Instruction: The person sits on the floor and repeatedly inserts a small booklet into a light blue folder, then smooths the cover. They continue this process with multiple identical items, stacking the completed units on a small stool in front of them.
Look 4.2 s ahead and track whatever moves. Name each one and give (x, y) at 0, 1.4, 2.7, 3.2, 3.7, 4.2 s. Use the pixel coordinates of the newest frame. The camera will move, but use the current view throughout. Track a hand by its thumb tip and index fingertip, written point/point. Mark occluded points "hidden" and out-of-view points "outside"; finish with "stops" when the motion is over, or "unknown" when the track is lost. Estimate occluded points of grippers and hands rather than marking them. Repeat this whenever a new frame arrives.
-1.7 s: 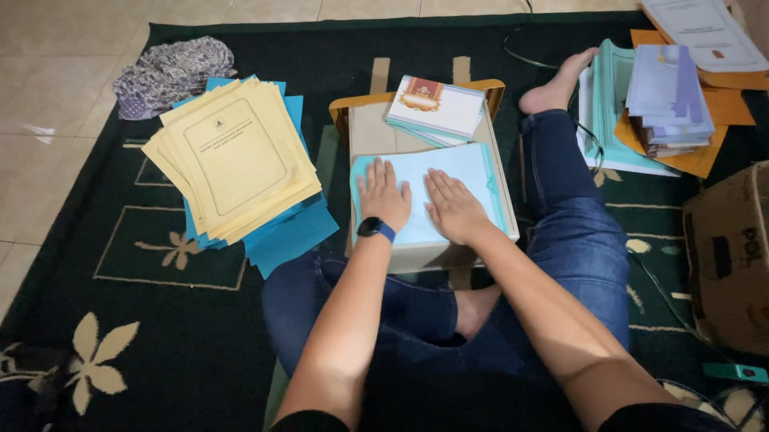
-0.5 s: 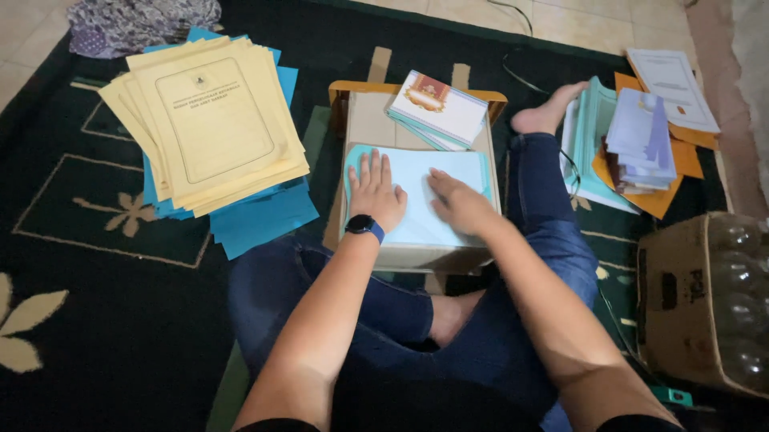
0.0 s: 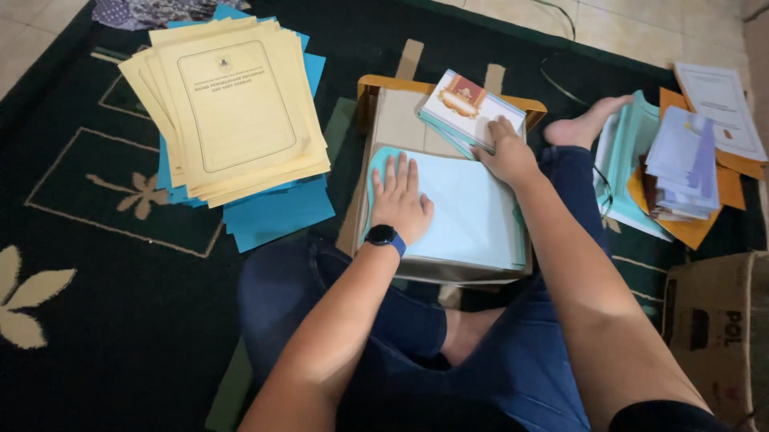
white and light blue folded card with red ornament: (472, 109) (473, 113) (479, 188) (457, 194) stops
left hand: (423, 197)/(410, 164) (425, 199)/(412, 163) (446, 174)/(454, 171) (397, 188)/(386, 181) (395, 188)/(382, 182) (394, 190)/(378, 173)
right hand: (475, 152)/(491, 126) (491, 143)/(497, 140) (478, 216)/(479, 205) (505, 214)/(520, 200) (501, 226)/(530, 195) (461, 211)/(462, 183)

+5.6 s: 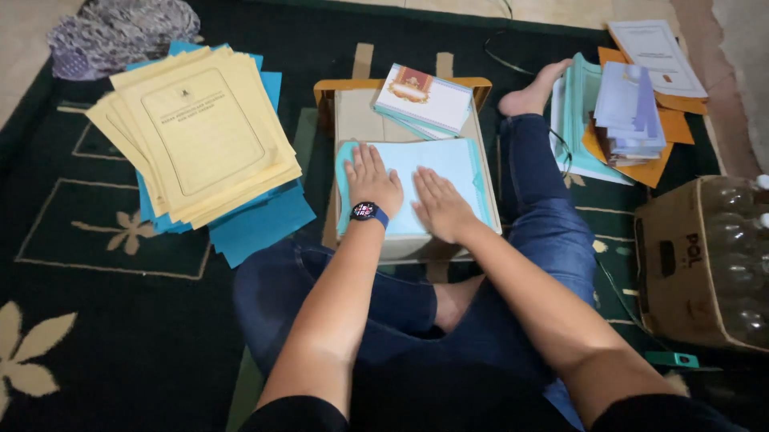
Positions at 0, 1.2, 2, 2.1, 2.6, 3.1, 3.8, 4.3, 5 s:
white and light blue folded card with red ornament: (424, 98) (424, 98) (424, 98) (424, 98) (426, 95) (448, 71) (424, 148) (425, 163) (413, 176)
left hand: (393, 172)/(372, 149) (390, 173)/(374, 149) (392, 172)/(375, 146) (392, 172)/(376, 146) (393, 170)/(377, 146) (390, 171)/(379, 148) (408, 156)/(411, 144) (374, 161)/(358, 149) (361, 178)/(345, 173)
right hand: (414, 201)/(416, 173) (415, 187)/(412, 164) (433, 121)/(436, 104) (431, 124)/(436, 107) (436, 129)/(441, 121) (470, 102)/(469, 94) (449, 162)/(435, 155) (471, 172)/(481, 162) (456, 188)/(473, 151)

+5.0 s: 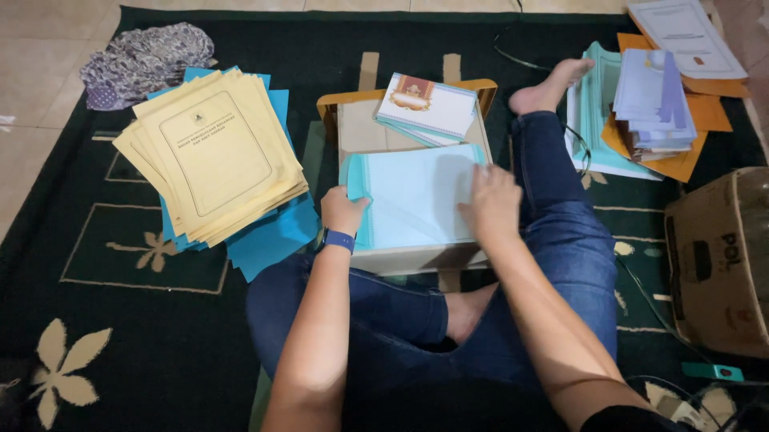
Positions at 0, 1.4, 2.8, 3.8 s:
left hand: (366, 200)/(351, 195) (387, 189)/(372, 165) (389, 195)/(367, 168) (390, 195)/(371, 170)
right hand: (460, 208)/(476, 170) (418, 212)/(421, 184) (424, 137)/(430, 103) (435, 138)/(436, 122)

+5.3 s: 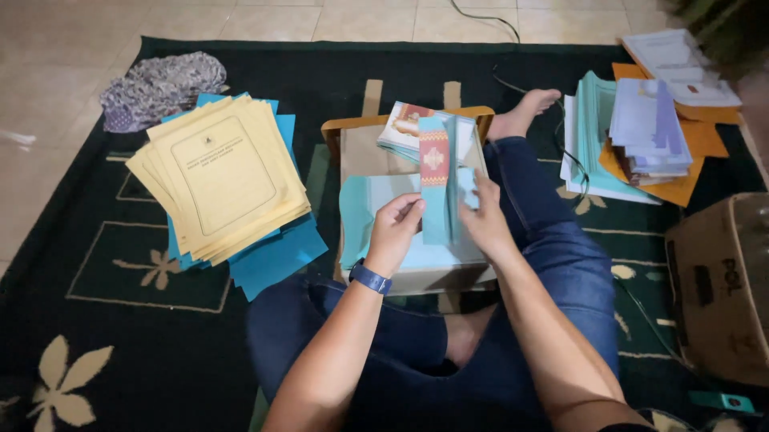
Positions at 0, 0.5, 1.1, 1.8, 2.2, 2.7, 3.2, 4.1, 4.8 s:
white and light blue folded card with red ornament: (442, 178) (440, 171) (423, 211) (414, 222) stops
left hand: (422, 204)/(424, 196) (406, 184)/(368, 166) (365, 218)/(352, 216) (406, 221)/(403, 199) (387, 208)/(370, 186) (391, 210)/(374, 186) (388, 212)/(372, 188) (397, 228)/(384, 205) (396, 226)/(385, 205)
right hand: (455, 196)/(472, 172) (483, 195)/(486, 189) (470, 216)/(486, 200) (414, 219)/(416, 193) (414, 224)/(419, 198) (419, 239)/(421, 211) (414, 225)/(419, 198) (449, 146)/(465, 122) (445, 157)/(453, 132)

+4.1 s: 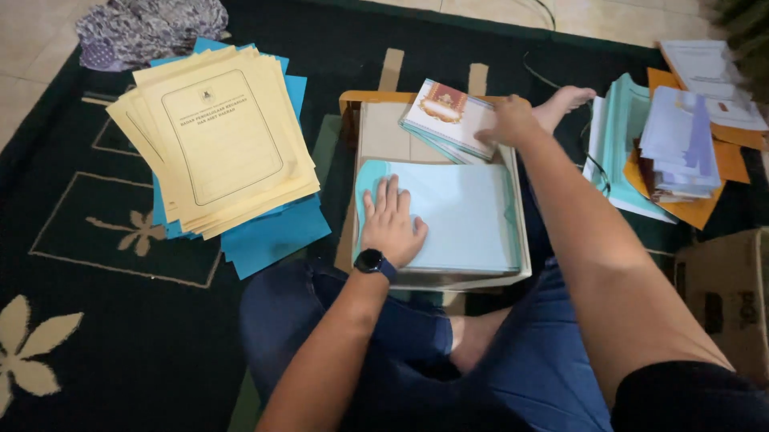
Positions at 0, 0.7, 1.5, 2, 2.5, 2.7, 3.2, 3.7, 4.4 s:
white and light blue folded card with red ornament: (453, 118) (453, 118) (453, 118) (456, 117) (460, 116) (483, 91) (465, 173) (455, 177) (450, 194)
left hand: (416, 221)/(405, 194) (415, 219)/(406, 195) (416, 220)/(409, 196) (413, 219)/(409, 196) (413, 218)/(409, 196) (413, 219)/(405, 194) (402, 189)/(415, 179) (432, 196)/(427, 160) (390, 190)/(382, 190)
right hand: (476, 135)/(496, 111) (470, 146)/(482, 120) (477, 156)/(474, 131) (480, 153)/(474, 133) (482, 135)/(483, 130) (502, 120)/(512, 117) (476, 199)/(477, 180) (475, 200)/(462, 175) (501, 218)/(513, 199)

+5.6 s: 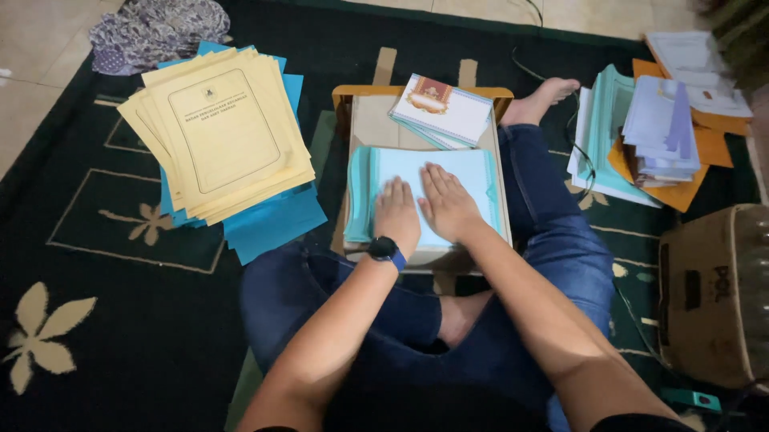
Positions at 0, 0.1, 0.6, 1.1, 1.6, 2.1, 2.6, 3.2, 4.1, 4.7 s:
left hand: (410, 200)/(404, 182) (406, 195)/(393, 170) (404, 207)/(387, 177) (401, 191)/(383, 165) (399, 181)/(380, 159) (397, 193)/(384, 168) (420, 191)/(418, 165) (405, 176)/(395, 151) (409, 196)/(393, 168) (408, 201)/(390, 172)
right hand: (420, 198)/(425, 170) (421, 199)/(426, 172) (419, 192)/(427, 165) (415, 194)/(427, 165) (409, 201)/(420, 175) (415, 197)/(426, 169) (426, 207)/(432, 180) (438, 191)/(446, 165) (439, 187)/(447, 164) (440, 139)/(446, 114)

